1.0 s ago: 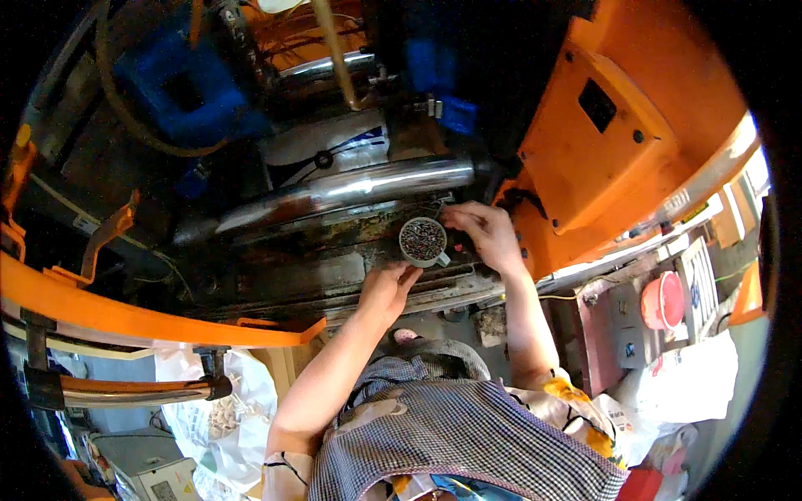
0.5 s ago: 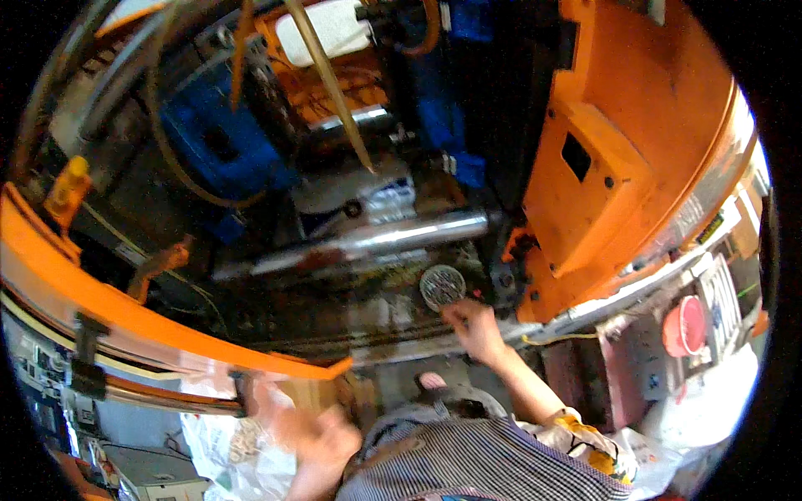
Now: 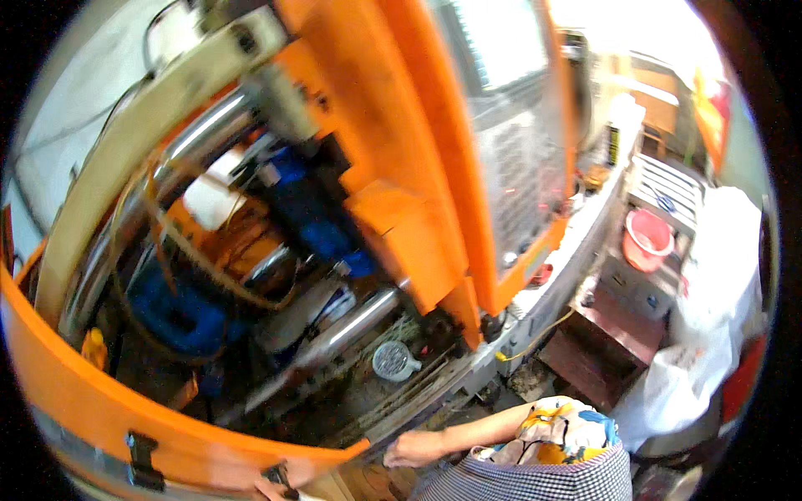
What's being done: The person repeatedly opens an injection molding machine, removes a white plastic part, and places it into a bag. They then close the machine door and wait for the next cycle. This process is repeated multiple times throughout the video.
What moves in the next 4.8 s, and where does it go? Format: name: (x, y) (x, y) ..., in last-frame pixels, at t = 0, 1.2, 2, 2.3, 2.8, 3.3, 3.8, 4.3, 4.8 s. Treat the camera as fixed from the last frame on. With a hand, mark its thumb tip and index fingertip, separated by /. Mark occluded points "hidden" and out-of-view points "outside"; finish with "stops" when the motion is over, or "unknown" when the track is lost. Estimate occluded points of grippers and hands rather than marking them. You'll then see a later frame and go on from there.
orange sliding machine door: (150, 451) (154, 460) (206, 454) stops
left hand: (260, 473)/(270, 477) (531, 338)/(512, 316) outside outside outside outside outside outside outside
right hand: (394, 465)/(395, 462) (423, 448)/(418, 443) outside outside outside outside outside outside outside

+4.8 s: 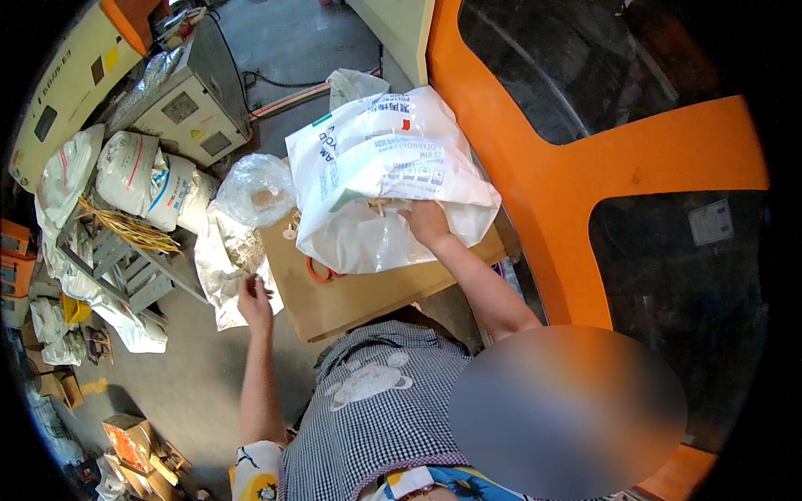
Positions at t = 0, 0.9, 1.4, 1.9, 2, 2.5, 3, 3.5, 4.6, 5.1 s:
white curved molded plastic runner: hidden (386, 278) (320, 283) (378, 269) (377, 269) (372, 279) (357, 262) (381, 269) (335, 272) (320, 275)
small white plastic disc with stem: hidden (395, 260) (420, 222) hidden hidden hidden hidden hidden hidden hidden
small white plastic disc with stem: hidden (377, 323) (375, 320) (373, 317) (368, 318) (370, 313) (373, 306) (385, 294) (363, 301) (354, 288)
left hand: (260, 279)/(259, 275) (376, 282)/(384, 295) (333, 293)/(334, 285) (366, 271)/(377, 280) (362, 271)/(374, 279) (362, 295)/(361, 291) (347, 270)/(360, 278) (375, 276)/(373, 278) (335, 277)/(345, 282) (324, 284)/(335, 286)
right hand: (402, 215)/(411, 200) (411, 245)/(406, 241) (412, 206)/(409, 217) (394, 252)/(381, 241) (399, 249)/(385, 243) (406, 239)/(398, 252) (383, 265)/(378, 248) (391, 272)/(390, 275) (374, 298)/(362, 285) (357, 293)/(363, 294)

